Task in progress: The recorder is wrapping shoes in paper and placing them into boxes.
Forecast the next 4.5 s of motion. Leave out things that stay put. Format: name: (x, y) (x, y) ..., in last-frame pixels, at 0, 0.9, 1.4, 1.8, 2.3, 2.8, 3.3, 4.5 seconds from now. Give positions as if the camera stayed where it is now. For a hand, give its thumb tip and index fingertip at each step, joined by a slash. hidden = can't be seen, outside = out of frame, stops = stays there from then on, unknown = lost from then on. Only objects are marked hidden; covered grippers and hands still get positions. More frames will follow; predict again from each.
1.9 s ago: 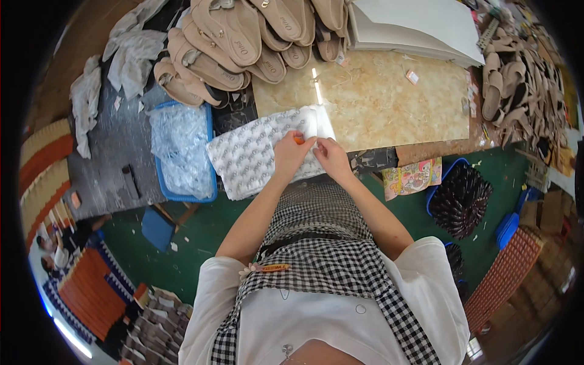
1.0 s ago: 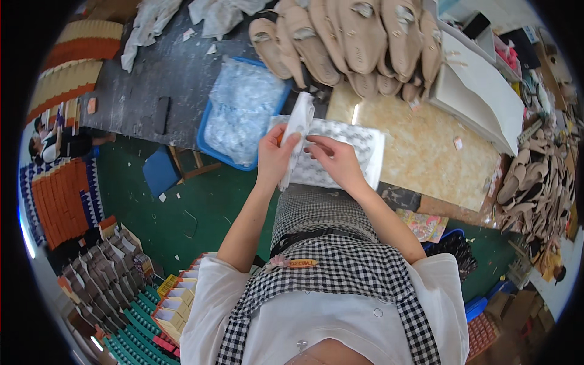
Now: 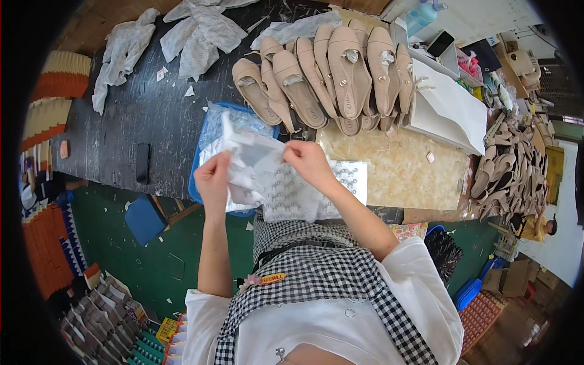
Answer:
bunch of white printed paper bags: (251, 169) (269, 151) (258, 144) (243, 163) (192, 166) (207, 159) (224, 169) (200, 161)
beige slingback shoe: (383, 68) (386, 67) (295, 185) (282, 193) hidden hidden hidden hidden
beige slingback shoe: (349, 73) (349, 73) (349, 73) (349, 73) (349, 73) (349, 73) (325, 119) hidden
left hand: (227, 152)/(232, 150) (263, 144)/(260, 143) (247, 145)/(242, 143) (262, 188)/(264, 176) (248, 202)/(250, 188) (176, 153)/(184, 154) (234, 145)/(232, 147) (180, 158)/(186, 159)
right hand: (283, 155)/(285, 155) (394, 94)/(396, 95) (342, 185)/(316, 179) (300, 183)/(282, 176) (225, 156)/(212, 150) (290, 114)/(292, 107) (370, 126)/(354, 112) (346, 98)/(352, 81)

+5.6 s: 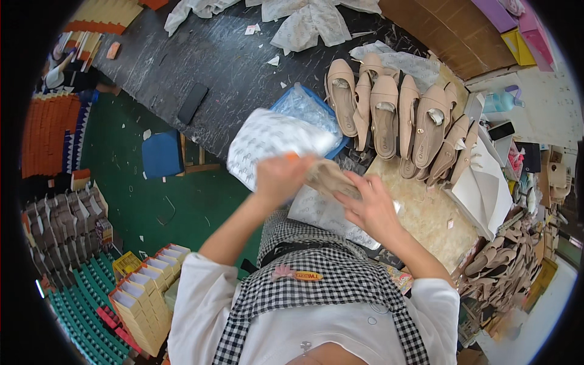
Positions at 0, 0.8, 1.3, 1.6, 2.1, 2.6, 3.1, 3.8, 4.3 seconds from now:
bunch of white printed paper bags: (274, 146) (293, 140) (281, 139) (259, 123) (288, 133) (238, 65) (296, 126) (253, 114) (306, 118)
beige slingback shoe: (431, 125) (436, 129) (293, 90) hidden hidden hidden hidden hidden hidden
beige slingback shoe: (408, 114) (408, 114) (408, 114) (408, 114) (364, 145) hidden hidden hidden hidden
beige slingback shoe: (385, 116) (385, 116) (385, 116) (385, 116) (385, 116) (385, 116) (389, 116) (262, 30) hidden
left hand: (309, 164)/(312, 160) (299, 134)/(298, 132) (289, 163)/(290, 156) (250, 127)/(254, 125) (291, 120)/(286, 120) (208, 98)/(214, 95) (300, 124)/(298, 122) (230, 117)/(231, 112) (285, 118)/(284, 118)
right hand: (350, 212)/(341, 193) (440, 154)/(446, 151) (281, 123)/(276, 102) (275, 141)/(273, 139) (400, 193)/(390, 170) (239, 97)/(233, 85) (404, 137)/(411, 130) (254, 56)/(251, 50) (367, 133)/(377, 124)

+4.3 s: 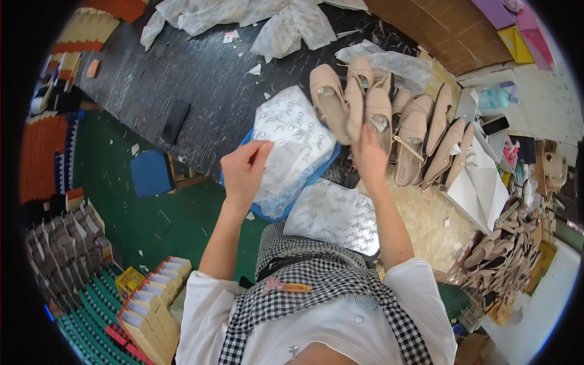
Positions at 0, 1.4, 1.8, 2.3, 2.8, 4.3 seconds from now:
bunch of white printed paper bags: (290, 141) (277, 142) (213, 168) (198, 79) hidden hidden
beige slingback shoe: (329, 102) (362, 144) (264, 184) (197, 78) hidden hidden
left hand: (267, 144)/(266, 144) (264, 130)/(262, 129) (263, 174)/(263, 173) (242, 135)/(237, 130) (266, 58)/(262, 43) (324, 215)/(316, 212)
right hand: (356, 142)/(366, 132) (395, 152)/(396, 145) (281, 186)/(271, 163) (228, 87)/(221, 84) (391, 76)/(401, 83) (377, 230)/(379, 222)

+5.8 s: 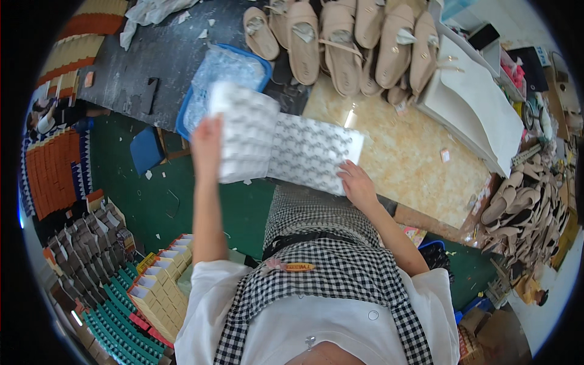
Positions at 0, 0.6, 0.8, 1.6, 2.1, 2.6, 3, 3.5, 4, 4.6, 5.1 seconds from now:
bunch of white printed paper bags: (245, 132) (208, 92) (212, 78) (215, 75) (205, 83) (169, 87) (196, 82) (195, 83) (184, 85) (118, 106) (198, 94)
beige slingback shoe: (369, 20) (369, 20) (373, 7) (328, 42) (250, 115) hidden hidden hidden hidden hidden hidden
beige slingback shoe: (423, 51) (423, 51) (423, 51) (423, 51) (423, 51) (423, 51) (429, 63) (424, 63) (401, 55) (128, 13) hidden
left hand: (215, 121)/(218, 123) (195, 94)/(194, 96) (216, 81)/(214, 80) (226, 63)/(224, 60) (231, 112)/(234, 96) (146, 81)/(156, 82) (197, 75)/(185, 90) (203, 72)/(197, 81) (198, 69)/(195, 75) (110, 103)/(117, 109) (190, 88)/(180, 101)
right hand: (346, 181)/(341, 176) (271, 113)/(274, 113) (362, 38)/(375, 32) (374, 59)/(361, 40) (250, 108)/(246, 98) (207, 71)/(212, 66) (433, 89)/(440, 94) (424, 82)/(429, 83) (411, 99)/(413, 70) (120, 68)/(122, 62) (395, 71)/(402, 73)

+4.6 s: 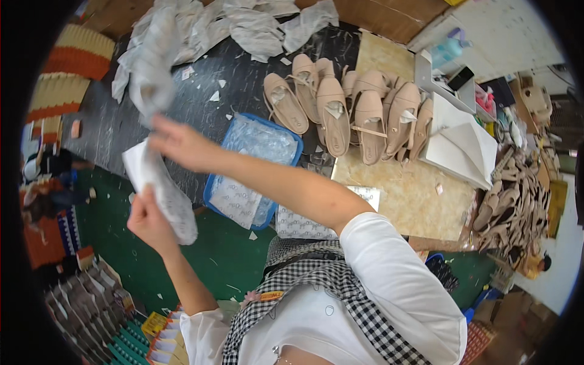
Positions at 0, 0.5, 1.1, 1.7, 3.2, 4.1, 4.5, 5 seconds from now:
bunch of white printed paper bags: (160, 190) (248, 176) (235, 171) (212, 177) (223, 174) (198, 172) (174, 177) (217, 172)
beige slingback shoe: (401, 119) (400, 115) (301, 199) hidden hidden hidden hidden hidden
beige slingback shoe: (286, 103) (286, 103) (286, 103) (286, 103) (286, 103) (286, 103) (286, 103) (282, 134)
beige slingback shoe: (370, 126) (370, 126) (370, 126) (370, 126) (366, 101) (341, 100) stops
left hand: (149, 186)/(157, 193) (239, 170)/(229, 183) (256, 171)/(253, 169) (200, 170)/(199, 187) (227, 165)/(219, 178) (229, 195)/(226, 192) (178, 170)/(176, 188) (212, 166)/(204, 181)
right hand: (155, 143)/(152, 134) (401, 134)/(405, 134) (341, 198)/(318, 188) (231, 171)/(231, 173) (351, 129)/(357, 119) (216, 171)/(210, 160) (256, 141)/(255, 136) (301, 120)/(305, 114)

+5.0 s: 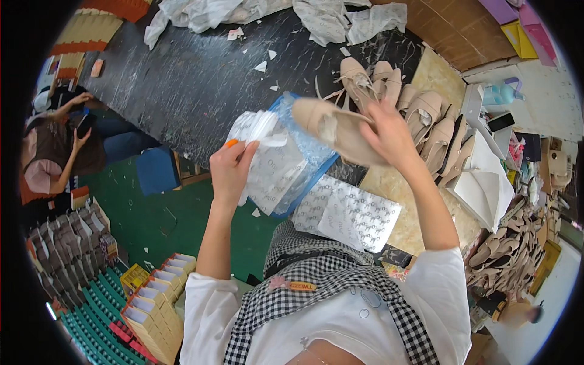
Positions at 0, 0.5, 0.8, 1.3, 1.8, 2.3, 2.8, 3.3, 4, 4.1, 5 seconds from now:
bunch of white printed paper bags: (260, 151) (276, 166) (203, 128) (284, 136) (242, 119) (271, 134) (249, 133) (256, 140) (207, 120) (233, 127) (284, 152)
beige slingback shoe: (339, 130) (300, 193) hidden hidden hidden hidden hidden hidden hidden hidden hidden
beige slingback shoe: (392, 87) (392, 87) (392, 87) (407, 104) (308, 165) (296, 128) hidden hidden hidden hidden hidden
beige slingback shoe: (358, 84) (358, 84) (358, 84) (358, 84) (358, 84) (358, 84) (358, 84) (329, 163) hidden hidden hidden
left hand: (256, 143)/(242, 157) (300, 201)/(298, 196) (200, 138)/(201, 152) (280, 133)/(267, 141) (274, 156)/(267, 169) (309, 191)/(303, 186) (240, 130)/(233, 147) (279, 127)/(270, 135) (198, 126)/(202, 136) (227, 130)/(226, 146) (297, 147)/(282, 156)
right hand: (365, 123)/(370, 118) (296, 195)/(287, 179) (223, 154)/(221, 150) (414, 119)/(421, 103) (300, 149)/(284, 128) (335, 140)/(328, 126) (300, 137)/(298, 136) (374, 173)/(355, 155) (218, 129)/(220, 119) (251, 147)/(254, 141) (415, 146)/(420, 139)

